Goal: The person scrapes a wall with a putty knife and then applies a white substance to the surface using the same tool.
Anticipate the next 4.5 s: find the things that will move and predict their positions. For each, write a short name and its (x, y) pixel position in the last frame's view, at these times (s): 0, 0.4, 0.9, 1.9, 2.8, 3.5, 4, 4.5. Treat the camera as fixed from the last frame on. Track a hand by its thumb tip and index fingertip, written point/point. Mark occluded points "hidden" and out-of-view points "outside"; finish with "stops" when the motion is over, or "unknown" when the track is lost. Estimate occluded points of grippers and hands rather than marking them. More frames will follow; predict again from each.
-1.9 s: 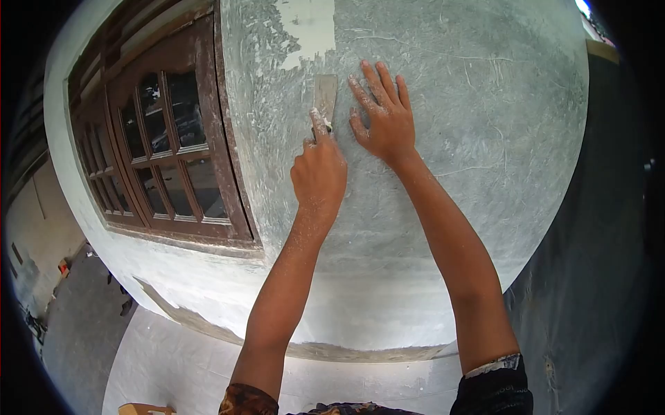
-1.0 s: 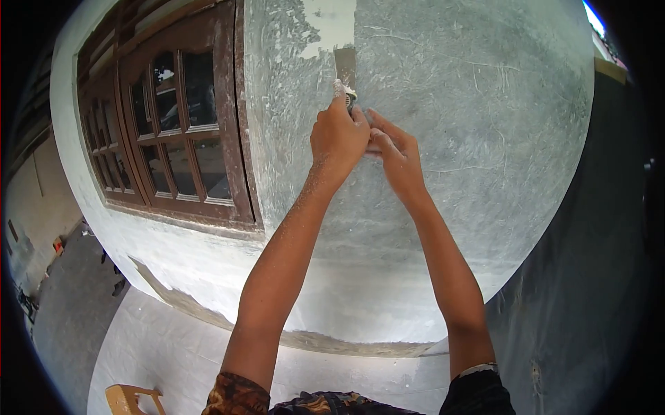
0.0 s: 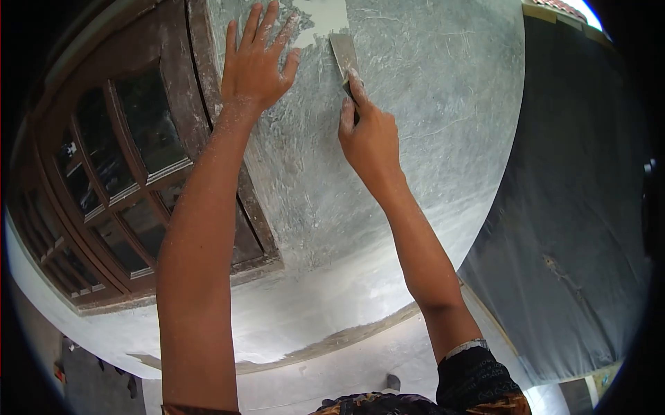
metal putty knife with dark handle: (348, 68) (346, 65) (344, 73) (338, 68) (349, 69) (337, 88) (333, 79) (334, 94)
left hand: (291, 53)/(289, 21) (293, 59)/(297, 21) (296, 58)/(302, 24) (287, 51)/(291, 23) (264, 52)/(280, 27) (260, 51)/(274, 23) unknown
right hand: (348, 105)/(352, 74) (348, 101)/(350, 75) (346, 108)/(348, 81) (340, 102)/(343, 76) (351, 105)/(355, 76) (340, 125)/(344, 93) (339, 123)/(341, 88) (340, 133)/(341, 101)

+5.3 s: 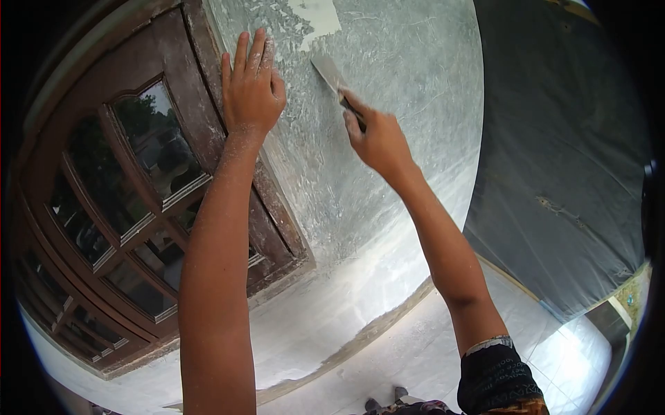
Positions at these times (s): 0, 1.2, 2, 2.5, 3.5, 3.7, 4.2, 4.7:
metal putty knife with dark handle: (337, 85) (339, 96) (334, 94) (328, 83) (304, 86) (308, 106) (309, 75) (312, 98)
right hand: (348, 116)/(343, 91) (349, 127)/(343, 102) (345, 125)/(339, 101) (340, 121)/(334, 97) (317, 122)/(311, 88) (325, 143)/(316, 117) (319, 107)/(312, 78) (324, 141)/(320, 106)

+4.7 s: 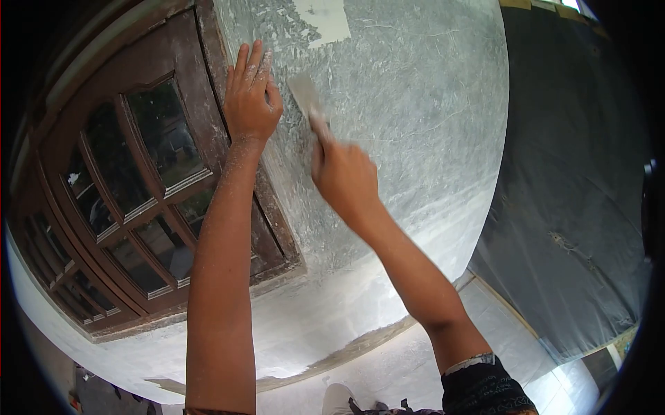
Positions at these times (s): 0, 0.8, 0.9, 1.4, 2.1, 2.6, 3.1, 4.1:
metal putty knife with dark handle: (311, 106) (319, 86) (325, 112) (325, 98) (324, 100) (326, 90) (324, 71) (329, 101)
left hand: (265, 77)/(270, 51) (279, 80)/(277, 53) (280, 81)/(280, 53) (275, 79)/(279, 50) (276, 79)/(275, 51) (276, 81)/(276, 51) (277, 79)/(277, 51) (282, 78)/(284, 46)
right hand: (319, 150)/(318, 115) (325, 124)/(325, 92) (330, 146)/(328, 116) (334, 134)/(329, 106) (334, 138)/(330, 110) (335, 128)/(333, 98) (332, 105)/(329, 76) (337, 137)/(335, 110)

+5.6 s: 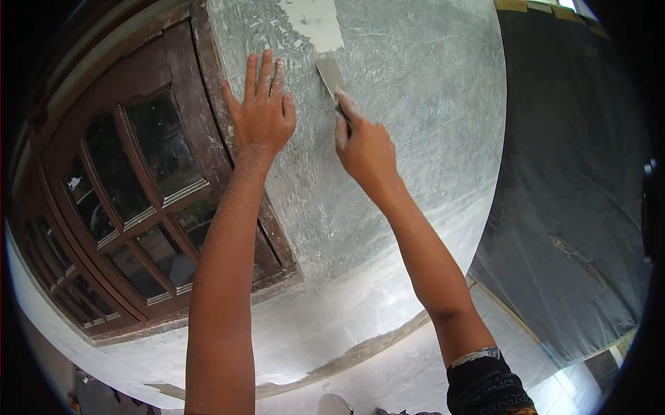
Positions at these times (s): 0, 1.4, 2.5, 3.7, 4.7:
metal putty knife with dark handle: (336, 88) (350, 84) (356, 100) (355, 100) (344, 70)
right hand: (341, 124)/(341, 95) (353, 117)/(354, 89) (360, 133)/(359, 106) (362, 134)/(359, 105) (349, 107)/(349, 73)

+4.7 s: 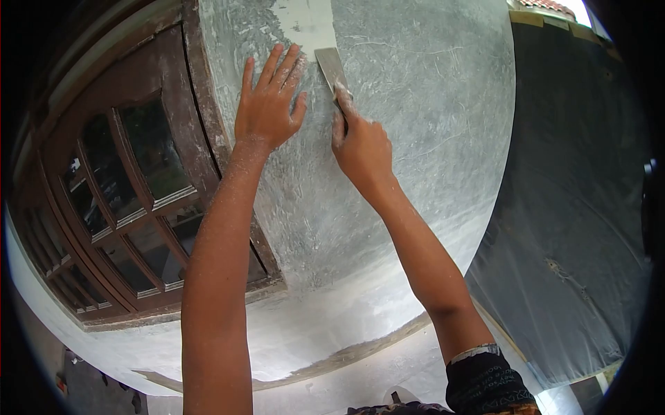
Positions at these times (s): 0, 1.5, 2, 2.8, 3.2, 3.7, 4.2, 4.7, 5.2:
metal putty knife with dark handle: (337, 82) (338, 71) (338, 67) (351, 87) (354, 90) (356, 111) (351, 92) (347, 82) (346, 102)
right hand: (339, 122)/(341, 86) (341, 108)/(343, 75) (340, 106)/(344, 70) (353, 127)/(355, 93) (356, 130)/(358, 95) (358, 150)/(360, 116) (355, 131)/(355, 97) (352, 120)/(351, 86) (353, 142)/(351, 114)

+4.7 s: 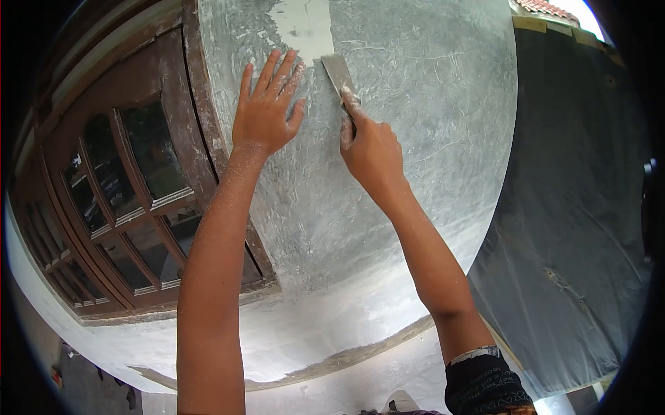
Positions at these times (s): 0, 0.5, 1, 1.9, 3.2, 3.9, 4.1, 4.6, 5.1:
metal putty knife with dark handle: (343, 87) (342, 108) (338, 109) (334, 81) (334, 84) (333, 67) (335, 80) (336, 83) (333, 59)
right hand: (347, 126)/(347, 92) (347, 148)/(346, 119) (344, 150)/(344, 119) (337, 117)/(337, 86) (335, 124)/(337, 88) (335, 105)/(336, 69) (338, 123)/(339, 91) (340, 125)/(339, 94) (339, 98)/(337, 65)

